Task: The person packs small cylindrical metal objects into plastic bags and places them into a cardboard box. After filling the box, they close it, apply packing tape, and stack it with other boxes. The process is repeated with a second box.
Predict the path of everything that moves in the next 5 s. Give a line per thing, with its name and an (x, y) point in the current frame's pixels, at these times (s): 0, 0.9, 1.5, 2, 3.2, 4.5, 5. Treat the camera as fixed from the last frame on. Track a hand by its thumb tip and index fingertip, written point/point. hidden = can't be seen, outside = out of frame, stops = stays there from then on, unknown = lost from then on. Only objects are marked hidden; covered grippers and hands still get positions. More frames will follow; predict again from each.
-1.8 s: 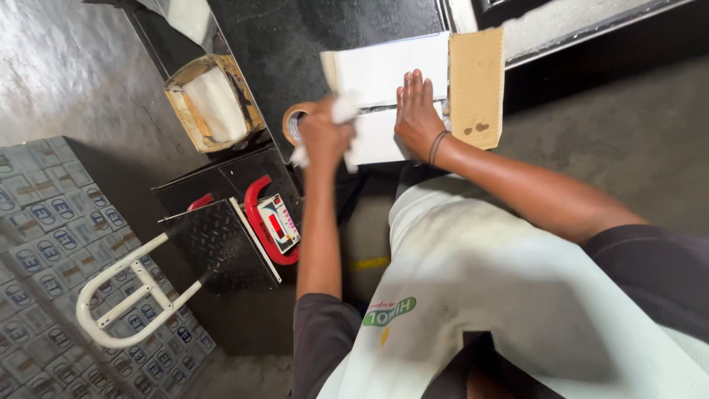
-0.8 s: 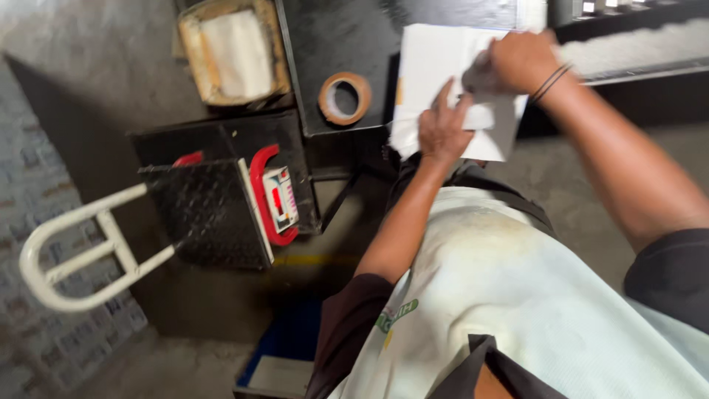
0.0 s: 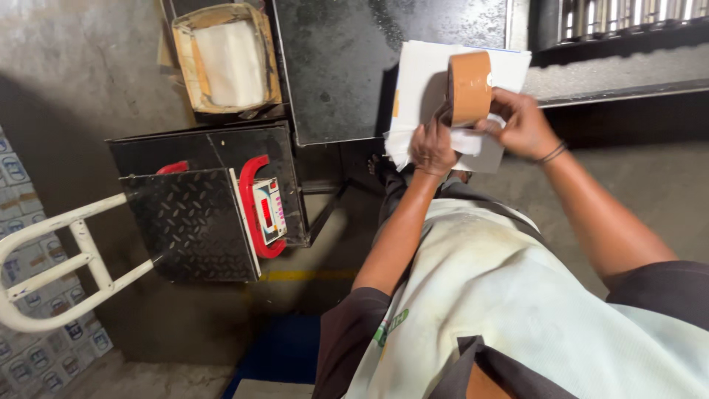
white cardboard box: (456, 105) (454, 106) (451, 109) (442, 105) (471, 103) (230, 186) (229, 187)
brown packing tape roll: (470, 88) (473, 14) hidden hidden (339, 120) hidden (319, 135)
bundle of plastic bags: (432, 144) (429, 144) (425, 146) hidden (368, 198) (276, 252) (236, 273)
left hand: (461, 130)/(449, 111) (477, 128)/(434, 106) (463, 154)/(436, 130) (444, 151)/(416, 139) (377, 163)/(373, 156) (261, 244)/(269, 242) (208, 266)/(213, 259)
right hand: (475, 122)/(476, 97) (445, 33)/(445, 21) (386, 59)/(419, 58) (396, 52)/(409, 30) (343, 162)/(335, 150) (177, 134)/(193, 137) (161, 128)/(176, 139)

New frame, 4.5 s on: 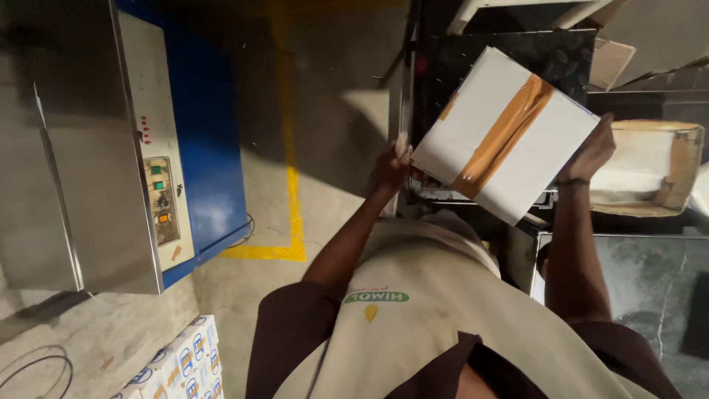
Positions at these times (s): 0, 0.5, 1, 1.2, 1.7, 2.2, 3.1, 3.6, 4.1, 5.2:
white cardboard box: (505, 135) (498, 125) (504, 165) (435, 231) (329, 396) outside outside hidden hidden hidden
bundle of plastic bags: (400, 155) (390, 112) (425, 190) (389, 258) outside outside outside outside outside (305, 311)
left hand: (416, 144)/(409, 145) (407, 78)/(412, 84) (444, 187)/(440, 165) (390, 254)/(390, 250) outside outside outside outside outside (326, 314)/(324, 303)
right hand: (604, 112)/(579, 112) (619, 96)/(586, 93) (563, 93)/(534, 87) (432, 163)/(415, 169) (271, 397)/outside outside outside unknown

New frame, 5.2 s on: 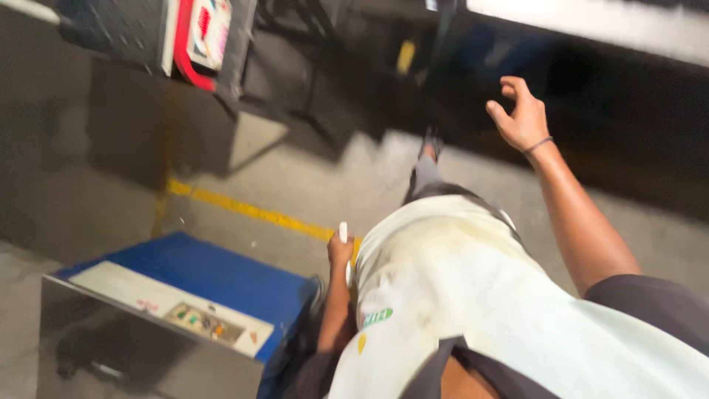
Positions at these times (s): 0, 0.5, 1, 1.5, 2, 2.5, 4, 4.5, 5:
bundle of plastic bags: (345, 244) (363, 58) outside outside outside outside outside outside outside
left hand: (355, 224)/(349, 223) (375, 56)/(368, 42) (373, 8)/outside (394, 20)/outside outside outside outside outside outside
right hand: (490, 104)/(505, 80) (419, 39)/(448, 4) (433, 42)/(447, 24) outside outside outside (478, 5)/(498, 6) outside outside

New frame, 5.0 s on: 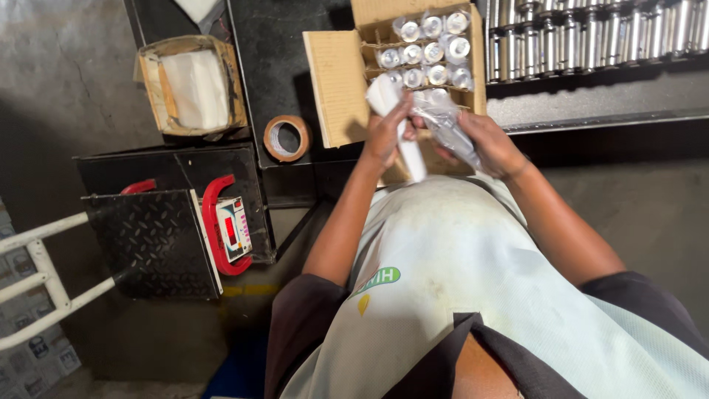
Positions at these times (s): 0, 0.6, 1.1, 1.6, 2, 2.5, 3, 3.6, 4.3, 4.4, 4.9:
bundle of plastic bags: (395, 122) (378, 136) (409, 122) (385, 103) (429, 113) (362, 109) (410, 134) (357, 141) (386, 119) (390, 106) (394, 106)
shiny metal cylinder: (449, 131) (401, 123) stops
shiny metal cylinder: hidden hidden hidden hidden (446, 91) (404, 114) (424, 93) (474, 128) hidden hidden hidden
clear plastic bag: (443, 122) (401, 123) stops
clear plastic bag: hidden hidden (434, 132) (400, 85) (396, 80) (363, 81) (388, 86) (467, 123) hidden hidden hidden
clear plastic bag: hidden hidden hidden hidden hidden hidden hidden hidden (433, 102) (437, 122) (423, 98)
left hand: (410, 99)/(415, 100) (385, 122)/(380, 104) (433, 118)/(431, 113) (404, 99)/(393, 110) (432, 124)/(433, 103) (377, 103)/(368, 90) (413, 139)/(414, 116) (369, 113)/(366, 122) (405, 100)/(408, 93) (416, 105)/(411, 105) (411, 108)/(399, 116)
right hand: (454, 124)/(442, 114) (413, 127)/(420, 112) (438, 121)/(434, 85) outside/(503, 15) (438, 116)/(439, 85) (426, 115)/(403, 91) (452, 96)/(441, 113) (467, 135)/(488, 110) (447, 75)/(452, 87) (441, 100)/(448, 90) (497, 64)/(521, 52)

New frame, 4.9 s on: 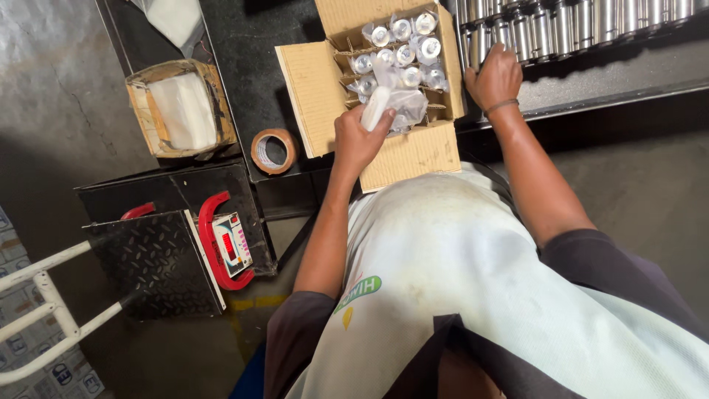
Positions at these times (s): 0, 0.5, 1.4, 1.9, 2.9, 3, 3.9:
bundle of plastic bags: (374, 111) (428, 118) (363, 146) (377, 114) (379, 106) (385, 106) (370, 130)
shiny metal cylinder: (480, 48) (401, 106) (424, 117) hidden hidden hidden (421, 119)
clear plastic bag: (403, 100) (381, 90) (425, 117) hidden hidden hidden (421, 119)
left hand: (391, 111)/(381, 120) (434, 123)/(433, 107) (384, 134)/(375, 121) (392, 96)/(388, 83) (395, 106)/(385, 101) (402, 103)/(394, 99) (385, 105)/(382, 110)
right hand: (476, 58)/(499, 44) (437, 122)/(432, 95) (424, 129)/(438, 107) (418, 102)/(418, 113) (535, 50)/(567, 35) (539, 41)/(556, 49) (441, 123)/(438, 102)

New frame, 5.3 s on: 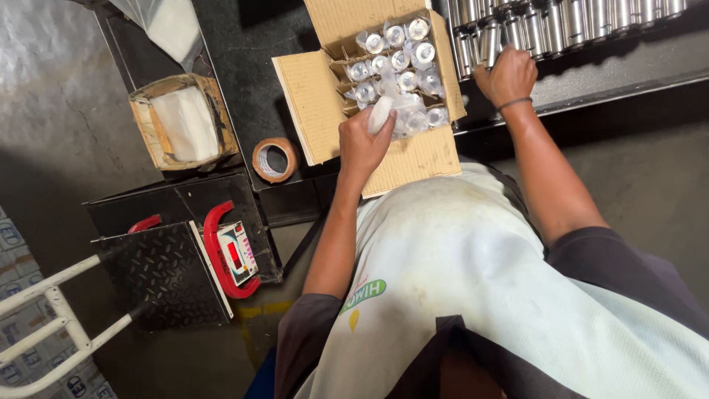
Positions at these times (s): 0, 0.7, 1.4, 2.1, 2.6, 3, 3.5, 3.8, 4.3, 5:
bundle of plastic bags: (379, 115) (372, 138) (386, 143) (401, 123) (384, 110) (379, 134) (352, 173) (342, 162) (383, 108) (366, 109)
shiny metal cylinder: (491, 44) (421, 131) (437, 93) stops
shiny metal cylinder: hidden hidden hidden (482, 49) (482, 52) (406, 108) (367, 131) hidden hidden hidden
shiny metal cylinder: hidden hidden hidden hidden hidden hidden hidden hidden (481, 50) (458, 33)
clear plastic bag: (404, 109) (419, 133) (437, 93) stops
clear plastic bag: hidden hidden hidden (429, 137) (408, 101) (404, 120) (370, 130) hidden hidden hidden
clear plastic bag: hidden hidden hidden hidden hidden hidden hidden hidden (399, 115) (388, 100)
left hand: (393, 113)/(384, 115) (385, 109)/(389, 122) (393, 126)/(401, 122) (427, 115)/(418, 105) (400, 103)/(394, 100) (392, 113)/(399, 108) (348, 156)/(348, 145) (341, 138)/(342, 128) (393, 112)/(383, 104) (377, 104)/(372, 111)
right hand: (483, 63)/(506, 61) (431, 130)/(427, 121) (434, 109)/(451, 88) (428, 118)/(423, 90) (488, 61)/(487, 76) (415, 106)/(410, 101) (370, 135)/(366, 120) (361, 126)/(356, 121) (403, 128)/(402, 94) (486, 15)/(467, 45)

